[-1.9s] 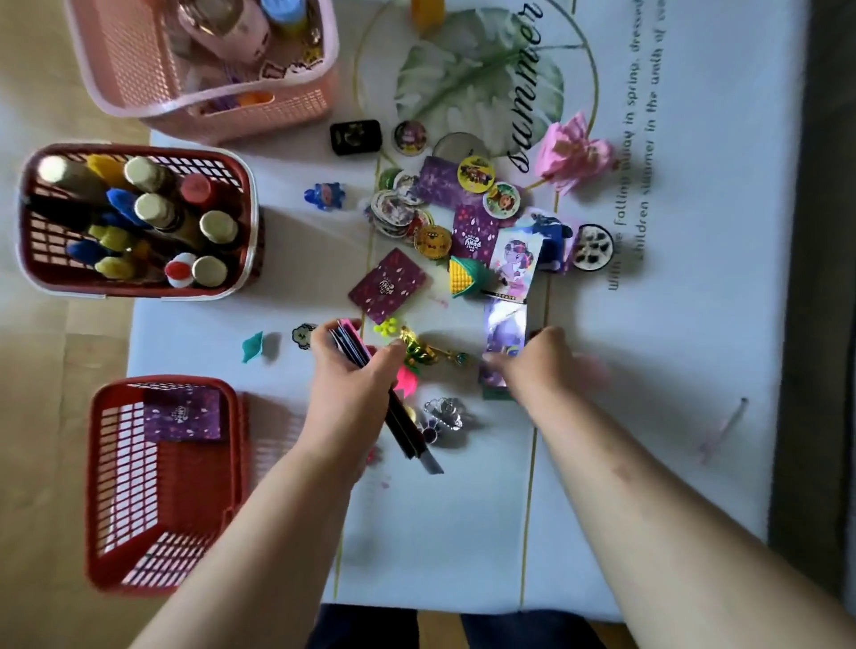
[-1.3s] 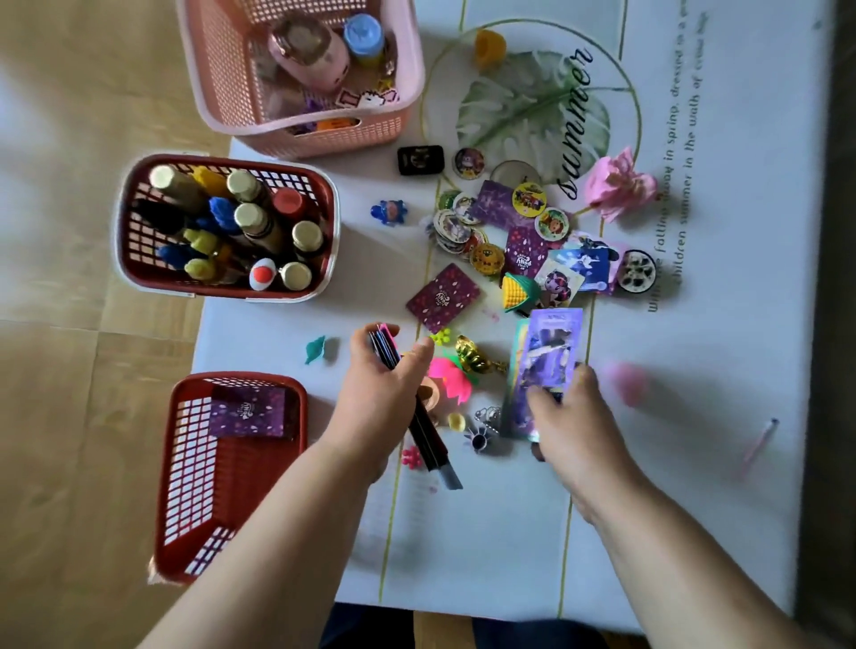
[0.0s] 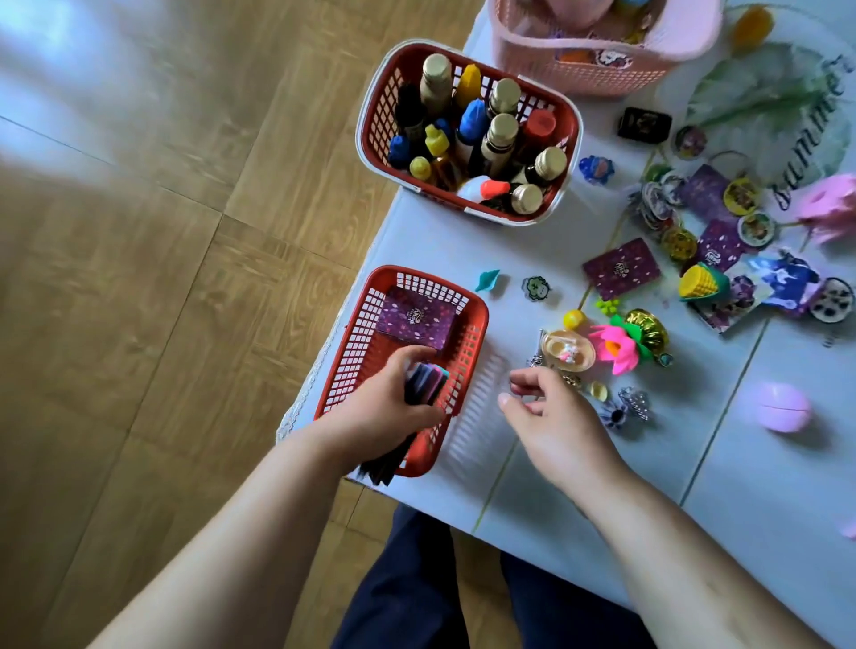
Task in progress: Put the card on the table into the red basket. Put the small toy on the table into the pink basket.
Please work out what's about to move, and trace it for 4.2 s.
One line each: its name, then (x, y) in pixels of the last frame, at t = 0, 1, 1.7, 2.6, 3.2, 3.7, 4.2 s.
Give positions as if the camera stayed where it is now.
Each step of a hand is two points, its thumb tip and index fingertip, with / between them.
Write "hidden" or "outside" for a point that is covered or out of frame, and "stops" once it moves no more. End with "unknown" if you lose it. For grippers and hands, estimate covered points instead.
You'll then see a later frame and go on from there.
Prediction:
stack of long dark cards: (412, 408) (452, 382) (452, 381) hidden hidden (449, 361) (449, 361)
pink lotus toy with gold base: (626, 341) (626, 341) (626, 341) (626, 341) (703, 334) (712, 311) (697, 330)
beige oval toy dish: (567, 351) (567, 351) (567, 351) (551, 349) (727, 373) (736, 334) (743, 339)
small lime green toy: (609, 306) (609, 306) (609, 306) (609, 306) (609, 306) (609, 306) (589, 304)
left hand: (440, 412)/(435, 350) (473, 366)/(467, 366) (457, 398)/(456, 368) (502, 351)/(502, 314) (559, 309)/(542, 299) (588, 313)/(579, 299) (609, 312)/(594, 321)
right hand: (501, 392)/(507, 372) (464, 371)/(489, 365) (464, 395)/(473, 390) (570, 359)/(563, 323) (684, 349)/(715, 363) (704, 325)/(740, 320) (699, 334)/(741, 323)

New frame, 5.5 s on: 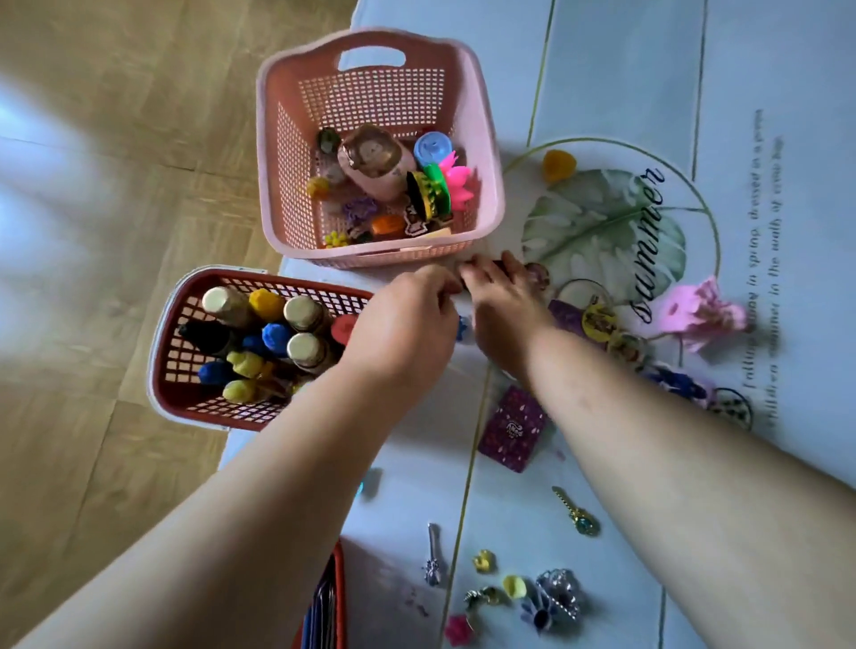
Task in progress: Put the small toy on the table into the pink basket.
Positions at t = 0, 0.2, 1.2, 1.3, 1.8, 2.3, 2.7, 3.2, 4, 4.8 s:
black rectangular toy: (499, 305) (501, 310) hidden hidden hidden hidden hidden (477, 200) hidden hidden
orange-yellow rounded toy: (559, 166) (559, 166) (556, 153) hidden hidden hidden hidden hidden (356, 189) (356, 189)
pink pony toy: (698, 312) (698, 312) (673, 296) (676, 297) (670, 303) (671, 357) (658, 317) (428, 153) (420, 183) (420, 183)
small blue figure toy: (461, 328) (461, 328) (461, 328) (461, 328) (499, 335) (481, 326) (508, 318) (453, 283) (353, 222) (353, 222)
toy corn cob: (585, 411) (585, 411) (585, 411) (585, 411) (585, 411) (585, 411) (585, 411) (607, 411) (649, 412) (638, 497)
pile of round picture discs: (538, 369) (538, 369) (538, 369) (538, 369) (538, 369) (538, 369) (538, 369) (538, 369) (538, 369) (524, 437)
white-rimmed green picture disc: (626, 349) (626, 349) (626, 349) (626, 349) (626, 349) (626, 349) (626, 349) (626, 349) (626, 349) (644, 428)
long purple patterned card: (572, 330) (572, 330) (572, 330) (572, 330) (572, 330) (572, 330) (572, 330) (572, 330) (572, 330) (594, 400)
left hand: (449, 299)/(456, 282) (463, 330)/(469, 306) (543, 199)/(572, 150) (555, 198)/(561, 169) (525, 342)/(522, 313) (509, 356)/(515, 331) (534, 323)/(521, 300) (395, 173)/(382, 131) (524, 338)/(529, 318) (525, 408)/(521, 356)
right hand: (474, 306)/(460, 263) (513, 318)/(517, 287) (666, 325)/(683, 274) (669, 329)/(685, 274) (677, 316)/(684, 276) (686, 379)/(686, 338) (675, 321)/(700, 287) (490, 158)/(517, 151) (673, 397)/(654, 389) (640, 498)/(622, 445)

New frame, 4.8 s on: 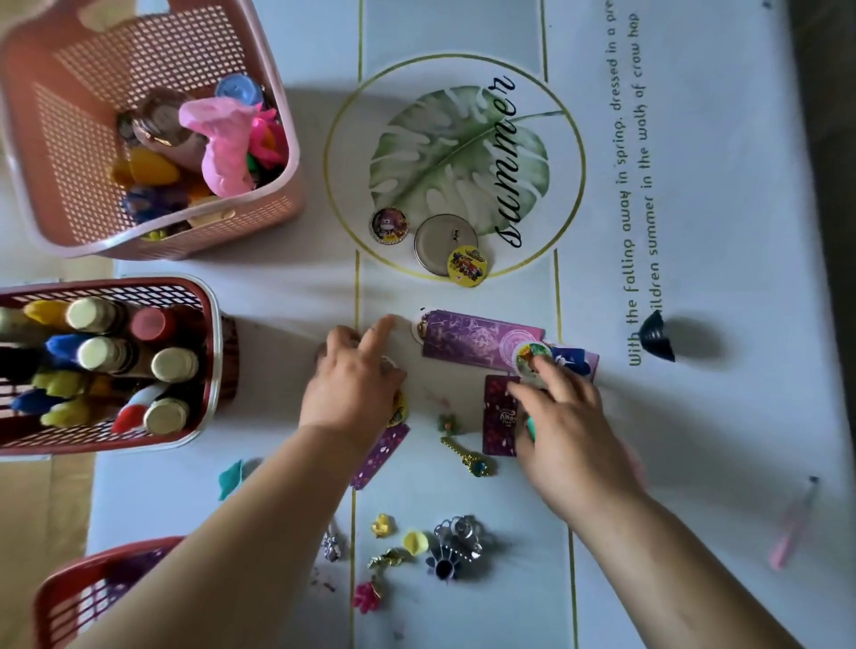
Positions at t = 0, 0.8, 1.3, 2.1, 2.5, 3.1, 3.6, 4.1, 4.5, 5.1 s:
toy corn cob: (531, 428) (585, 412) (619, 402) (123, 124) hidden hidden hidden hidden hidden hidden
black toy bowl with spotted top: (655, 337) (620, 383) (619, 386) (196, 145) (221, 185) hidden hidden hidden hidden hidden
large round pin badge: (444, 244) (475, 257) (459, 286) (155, 170) (136, 196) (136, 196) (136, 196) hidden hidden hidden
gold toy scepter with blue gem: (468, 458) (468, 458) (468, 458) (468, 458) (468, 458) (468, 458) (468, 458) (463, 461) (438, 502) (427, 509)
curved gold trinket: (387, 559) (387, 559) (387, 559) (387, 559) (387, 559) (387, 559) (387, 559) (387, 559) (387, 559) (318, 559)
tiny green and orange trinket: (447, 424) (447, 424) (447, 424) (447, 424) (447, 424) (447, 424) (501, 428) hidden hidden hidden
pile of round picture discs: (393, 395) (376, 388) stops
left hand: (399, 364)/(388, 311) (477, 297)/(456, 253) (466, 280)/(441, 269) (39, 94)/(54, 103) (276, 309)/(280, 288) (379, 459)/(341, 422) (367, 483)/(358, 451) (335, 543)/(321, 526) (341, 582)/(332, 574) (316, 565)/(305, 562)
right hand: (527, 429)/(505, 379) (603, 384)/(613, 359) (595, 389)/(611, 363) (157, 40)/(136, 93) (472, 358)/(461, 352) (503, 457)/(499, 454) (488, 434)/(485, 414) (462, 465)/(481, 454) (418, 517)/(430, 510) (405, 517)/(408, 514)

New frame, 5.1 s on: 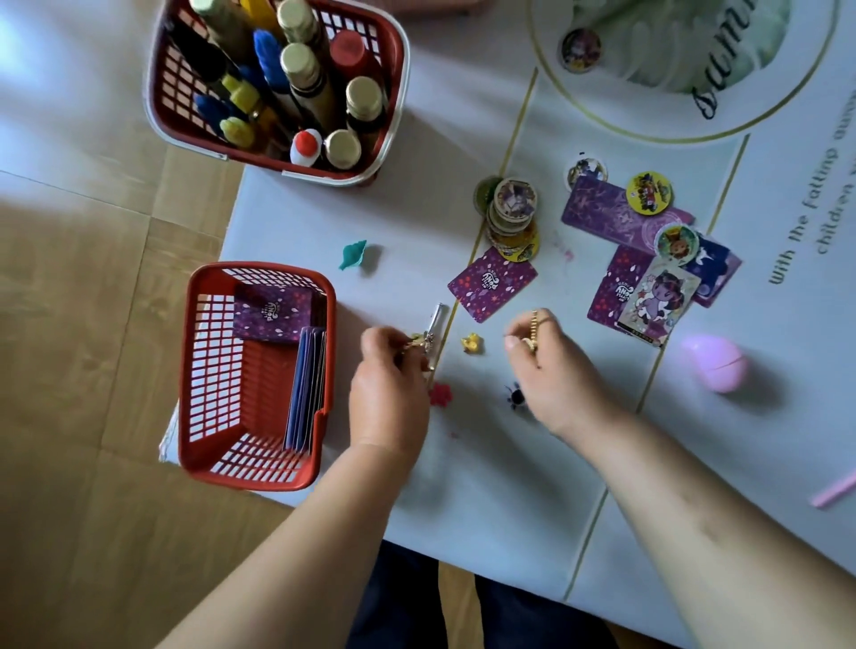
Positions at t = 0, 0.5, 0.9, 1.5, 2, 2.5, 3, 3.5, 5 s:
gold toy scepter with blue gem: (534, 331) (483, 339) (491, 307) (491, 307) (535, 301) (645, 345) (599, 378) hidden hidden
silver toy wand: (433, 329) (433, 329) (409, 329) (446, 394) (393, 228) (375, 221) (550, 400) (442, 242) (611, 309)
small pink flower charm: (440, 395) (440, 395) (440, 395) hidden hidden hidden hidden (442, 314) (584, 391)
curved gold trinket: (415, 344) hidden hidden hidden hidden hidden hidden (418, 297) hidden
teal spinning top toy: (353, 254) (353, 254) (353, 254) (353, 254) (353, 254) (353, 254) (353, 254) (353, 254) (617, 364)
silver toy tiara: (551, 368) (551, 368) (551, 368) (551, 368) (551, 368) (551, 368) (582, 367) (626, 366) hidden
small dark spiky crown: (516, 396) (516, 396) (516, 396) (516, 396) (516, 396) (516, 396) (494, 355) (462, 295) (604, 371)
tiny gold crown: (472, 344) (472, 344) (472, 344) hidden hidden hidden hidden (629, 393) hidden
left hand: (412, 348)/(405, 341) (443, 346)/(415, 334) (404, 341)/(401, 325) (442, 392)/(426, 390) (376, 256)/(347, 234) (389, 260)/(372, 259) (542, 410)/(525, 385) (468, 278)/(486, 293) (636, 330)/(640, 357)
right hand: (506, 334)/(508, 334) (502, 344)/(497, 324) (508, 343)/(528, 338) (539, 321)/(524, 332) (511, 310)/(525, 333) (613, 327)/(607, 336) (575, 366)/(589, 381) (623, 339)/(587, 360) (682, 367)/(709, 372)

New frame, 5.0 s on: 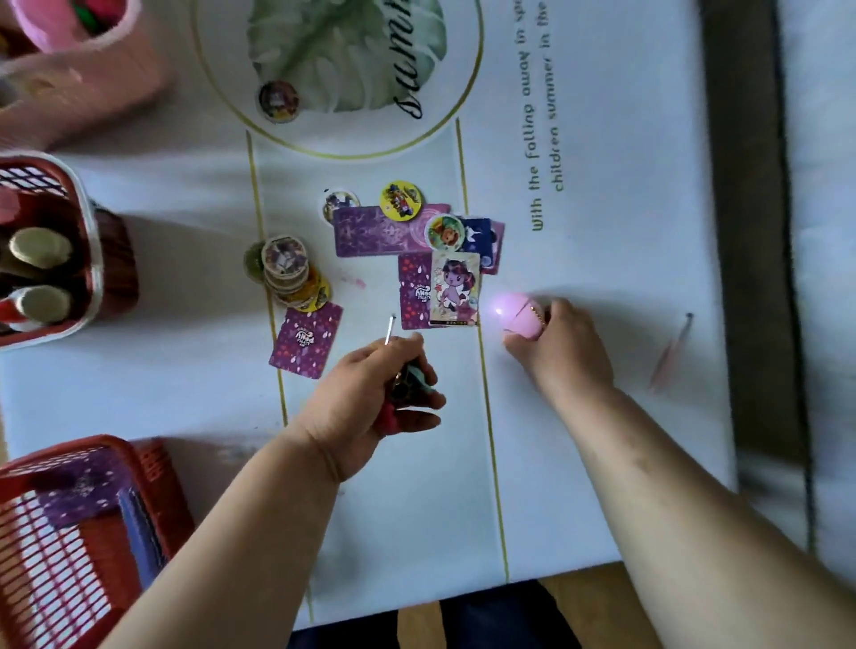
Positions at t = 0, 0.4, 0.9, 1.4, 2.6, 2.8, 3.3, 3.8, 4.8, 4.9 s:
gold toy scepter with blue gem: hidden (695, 379) (609, 375) (516, 370) (486, 329) (411, 242) hidden hidden hidden hidden
silver toy wand: (389, 331) (499, 338) (493, 335) (449, 359) (264, 254) (217, 228) hidden hidden hidden hidden
small pink flower charm: (387, 420) (481, 427) (483, 418) hidden hidden hidden outside hidden hidden hidden
teal spinning top toy: (416, 376) (533, 395) (525, 388) hidden hidden hidden hidden hidden hidden hidden
silver toy tiara: hidden hidden hidden hidden (454, 363) (370, 292) outside hidden hidden hidden
small dark spiky crown: (405, 389) (513, 403) (509, 399) hidden hidden hidden hidden hidden hidden hidden
pink egg capsule: (518, 316) (676, 357) (596, 359) (483, 352) (486, 312) (420, 234) outside outside stops
thin pink stick tool: (671, 352) (671, 352) (598, 325) (428, 351) (383, 319) (258, 198) hidden hidden hidden hidden
yellow-rimmed green picture disc: hidden hidden hidden hidden hidden hidden hidden hidden (412, 228) (435, 214)
left hand: (420, 338)/(428, 362) (529, 354)/(534, 381) (519, 353)/(530, 367) (463, 381)/(475, 386) (368, 344)/(358, 360) (257, 251)/(256, 255) outside outside (281, 259)/(262, 235) (284, 264)/(264, 240)
right hand: (507, 333)/(534, 324) (657, 364)/(683, 367) (595, 368)/(609, 347) (471, 369)/(464, 374) (443, 323)/(440, 322) (354, 253)/(352, 251) outside (218, 161)/(206, 151) (419, 216)/(417, 185) (442, 200)/(447, 177)

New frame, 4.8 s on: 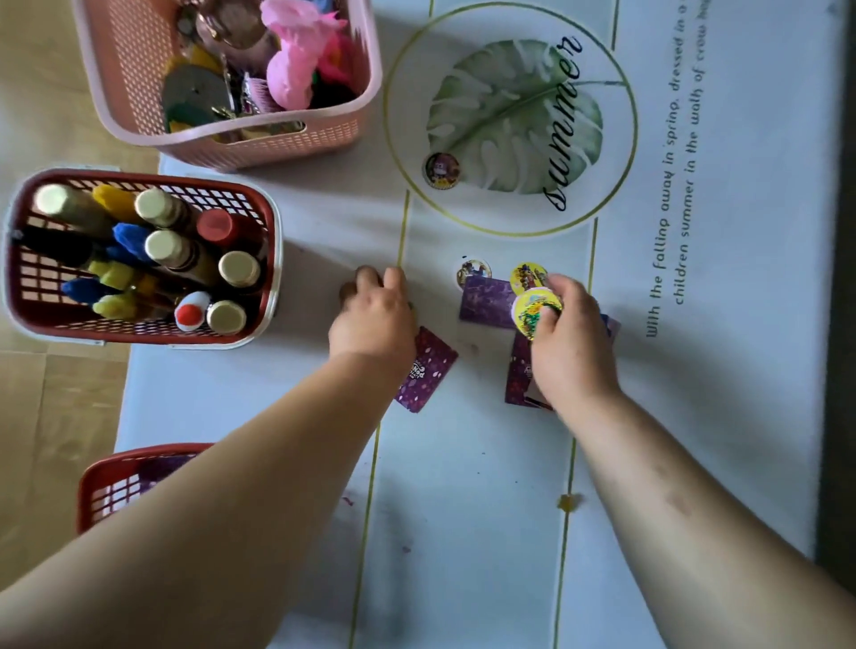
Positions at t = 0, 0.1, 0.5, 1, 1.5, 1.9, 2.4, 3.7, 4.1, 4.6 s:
pile of round picture discs: hidden hidden hidden (464, 245) (456, 242) (449, 240) (500, 398) (368, 606) outside outside
yellow-rimmed green picture disc: (536, 312) (555, 301) (515, 297) (550, 290) (612, 366) (555, 342) (641, 403) hidden hidden hidden
yellow picture disc: (528, 277) (528, 277) (543, 280) (562, 284) (630, 354) (643, 371) (661, 393) hidden hidden hidden
dark picture disc: (441, 170) (441, 170) (441, 170) (441, 170) (443, 163) (470, 250) (511, 382) hidden hidden hidden
cream pony picture card: (556, 381) (556, 381) (556, 381) (556, 381) (556, 381) (556, 381) (580, 417) (572, 428) stops
left hand: (405, 311)/(391, 284) (403, 316)/(390, 289) (467, 253)/(478, 224) (478, 248)/(456, 237) (453, 193)/(432, 162) (470, 240)/(449, 232) (495, 362)/(513, 375) (369, 532)/(391, 541) outside outside
right hand: (549, 304)/(550, 273) (569, 292)/(573, 270) (540, 294)/(554, 268) (556, 287)/(561, 273) (624, 359)/(623, 343) (556, 338)/(585, 314) (648, 400)/(643, 394) outside/(343, 587) outside/(116, 628) outside/(99, 633)

